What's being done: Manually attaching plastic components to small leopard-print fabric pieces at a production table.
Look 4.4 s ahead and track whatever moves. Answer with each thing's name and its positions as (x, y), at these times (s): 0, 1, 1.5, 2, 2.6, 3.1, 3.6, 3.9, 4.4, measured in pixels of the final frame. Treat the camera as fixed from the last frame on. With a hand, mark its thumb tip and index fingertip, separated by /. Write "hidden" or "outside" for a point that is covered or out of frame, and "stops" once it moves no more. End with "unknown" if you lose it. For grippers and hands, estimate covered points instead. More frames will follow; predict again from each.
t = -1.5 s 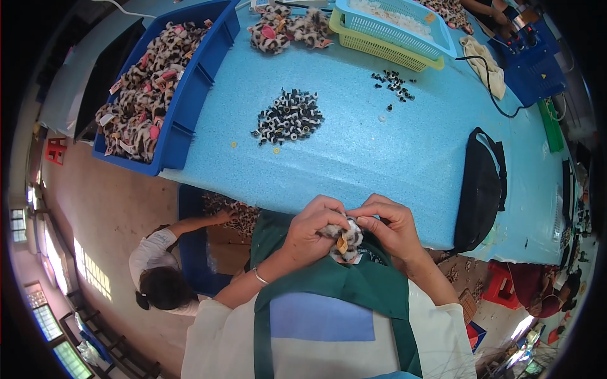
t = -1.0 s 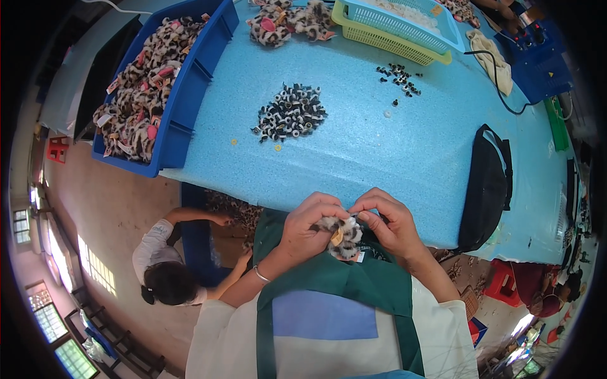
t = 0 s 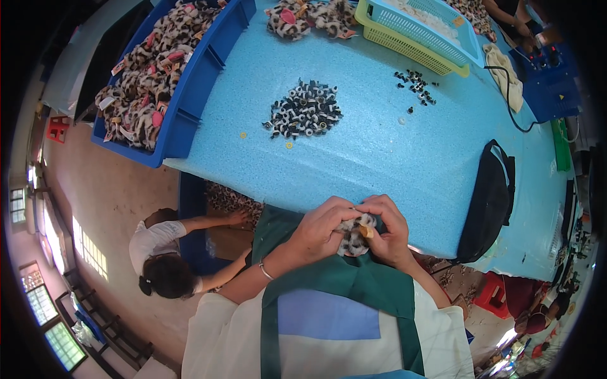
leopard-print fabric piece: (355, 235) (352, 231) (343, 231) (340, 230) (355, 227) (316, 220) (305, 218) (311, 222) (331, 232)
left hand: (341, 225)/(356, 213) (344, 231)/(348, 211) (335, 226)/(344, 210) (335, 203)/(350, 201) (354, 224)/(356, 217) (301, 206)/(309, 200) (278, 197)/(300, 188) (294, 197)/(314, 195) (326, 209)/(341, 211)
right hand: (361, 224)/(360, 206) (361, 202)/(361, 207) (359, 215)/(357, 210) (354, 231)/(350, 222) (364, 204)/(363, 204) (331, 172)/(328, 166) (306, 133)/(300, 127) (325, 221)/(318, 208) (343, 225)/(340, 217)

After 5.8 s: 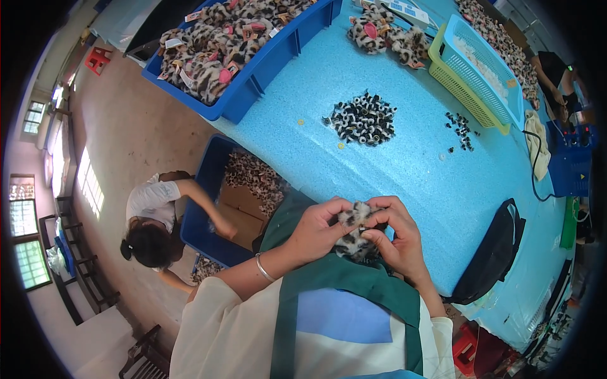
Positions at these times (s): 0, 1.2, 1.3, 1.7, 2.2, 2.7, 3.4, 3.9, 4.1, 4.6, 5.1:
leopard-print fabric piece: (357, 234) (373, 236) (372, 237) (364, 229) (368, 228) (373, 238) (374, 245) (366, 238) (364, 239) (353, 232) (350, 231)
small white plastic washer: (442, 155) (442, 155) (442, 155) (442, 155) (439, 163) (380, 212) hidden hidden hidden hidden hidden
left hand: (356, 221)/(361, 213) (358, 233)/(360, 230) (358, 235)/(359, 231) (356, 226)/(354, 217) (347, 222)/(362, 220) (354, 226)/(370, 228) (357, 240)/(366, 234) (356, 232)/(361, 220) (354, 230)/(356, 222) (346, 216)/(345, 212) (336, 206)/(338, 203)
right hand: (364, 233)/(370, 225) (373, 235)/(378, 226) (374, 234)/(379, 225) (371, 232)/(377, 222) (439, 171)/(443, 165) (384, 217)/(380, 211) (367, 250)/(375, 226) (372, 229)/(371, 218) (370, 229)/(368, 219) (373, 221)/(372, 204) (357, 197)/(356, 183)

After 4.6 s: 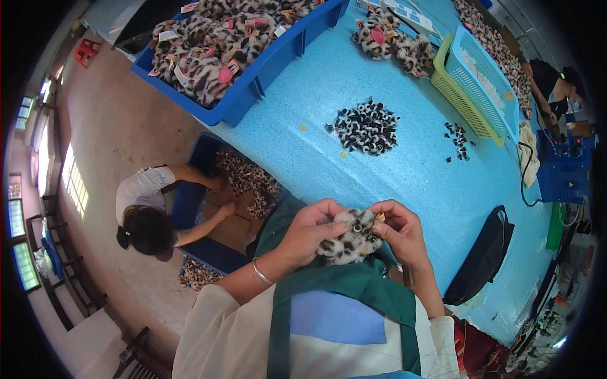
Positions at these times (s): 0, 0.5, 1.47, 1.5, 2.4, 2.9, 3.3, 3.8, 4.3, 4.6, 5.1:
leopard-print fabric piece: (351, 238) (350, 238) (354, 214) (355, 215) (327, 239) (318, 228) (284, 211) (252, 185) hidden hidden hidden
leopard-print fabric piece: (375, 42) (375, 42) (375, 42) (375, 42) (375, 42) (375, 42) (375, 42) (392, 47) (376, 118) (324, 205) (333, 224)
left hand: (345, 223)/(343, 218) (336, 213)/(338, 210) (329, 202)/(323, 208) (328, 203)/(324, 207) (316, 233)/(319, 218) (295, 225)/(317, 208) (280, 207)/(282, 209) (266, 197)/(266, 193) (283, 199)/(270, 183) (327, 221)/(319, 199) (340, 228)/(336, 210)
right hand: (371, 228)/(369, 210) (357, 204)/(357, 190) (370, 199)/(367, 187) (369, 199)/(366, 187) (358, 190)/(359, 194) (319, 211)/(319, 204) (322, 176)/(319, 157) (395, 52)/(394, 41) (378, 123)/(379, 99) (341, 215)/(333, 192) (348, 224)/(350, 217)

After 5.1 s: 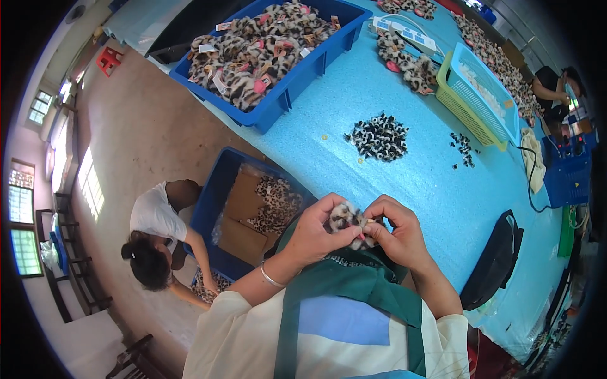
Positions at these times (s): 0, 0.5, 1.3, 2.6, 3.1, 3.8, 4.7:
leopard-print fabric piece: (351, 226) (373, 214) (364, 216) (363, 247) (374, 248) (378, 245) (366, 230)
left hand: (358, 228)/(355, 212) (355, 216)/(339, 196) (362, 236)/(353, 238) (371, 242)/(374, 230) (368, 246)/(370, 235) (371, 244)/(370, 230) (365, 206)/(367, 205)
right hand: (365, 225)/(367, 218) (372, 223)/(366, 210) (363, 223)/(375, 214) (383, 231)/(386, 228) (387, 245)/(387, 237) (393, 237)/(390, 238) (424, 166)/(426, 158)

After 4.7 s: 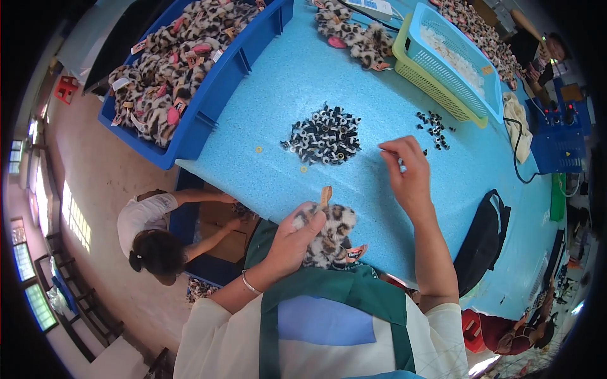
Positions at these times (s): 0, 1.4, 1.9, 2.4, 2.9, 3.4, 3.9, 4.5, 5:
leopard-print fabric piece: (327, 235) (339, 246) (347, 250) (349, 255) (353, 260) (350, 247) (341, 234) (350, 235) (350, 239)
left hand: (320, 212)/(325, 207) (339, 225)/(337, 218) (333, 247)/(349, 238) (347, 259)/(355, 250) (349, 267)/(356, 258) (347, 247)/(343, 233) (330, 230)/(347, 220) (339, 233)/(358, 229) (342, 238)/(358, 233)
right hand: (388, 152)/(389, 144) (354, 236)/(350, 229) (355, 239)/(355, 231) (363, 249)/(361, 241) (365, 250)/(359, 242) (367, 243)/(367, 232) (430, 120)/(429, 114) (444, 68)/(447, 58) (460, 99)/(454, 88)

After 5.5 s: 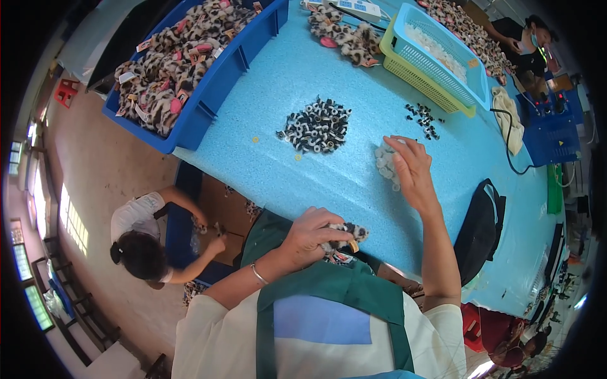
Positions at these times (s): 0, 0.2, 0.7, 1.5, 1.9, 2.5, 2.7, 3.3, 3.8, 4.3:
leopard-print fabric piece: (345, 241) (345, 244) (342, 247) (341, 247) (347, 246) (352, 239) (343, 243) (309, 247) (301, 259) (301, 266)
left hand: (329, 238)/(350, 235) (335, 243)/(351, 240) (344, 252)/(344, 238) (339, 248)/(344, 243) (343, 248)/(345, 241) (347, 242)/(338, 237) (342, 246)/(329, 242) (303, 242)/(298, 234) (292, 253)/(293, 239) (301, 246)/(302, 243)
right hand: (399, 159)/(390, 143) (417, 156)/(403, 142) (411, 156)/(412, 152) (354, 231)/(348, 227) (350, 253)/(352, 230) (348, 232)/(350, 223) (339, 236)/(340, 227) (324, 233)/(322, 239) (326, 229)/(328, 229) (315, 265)/(306, 255)

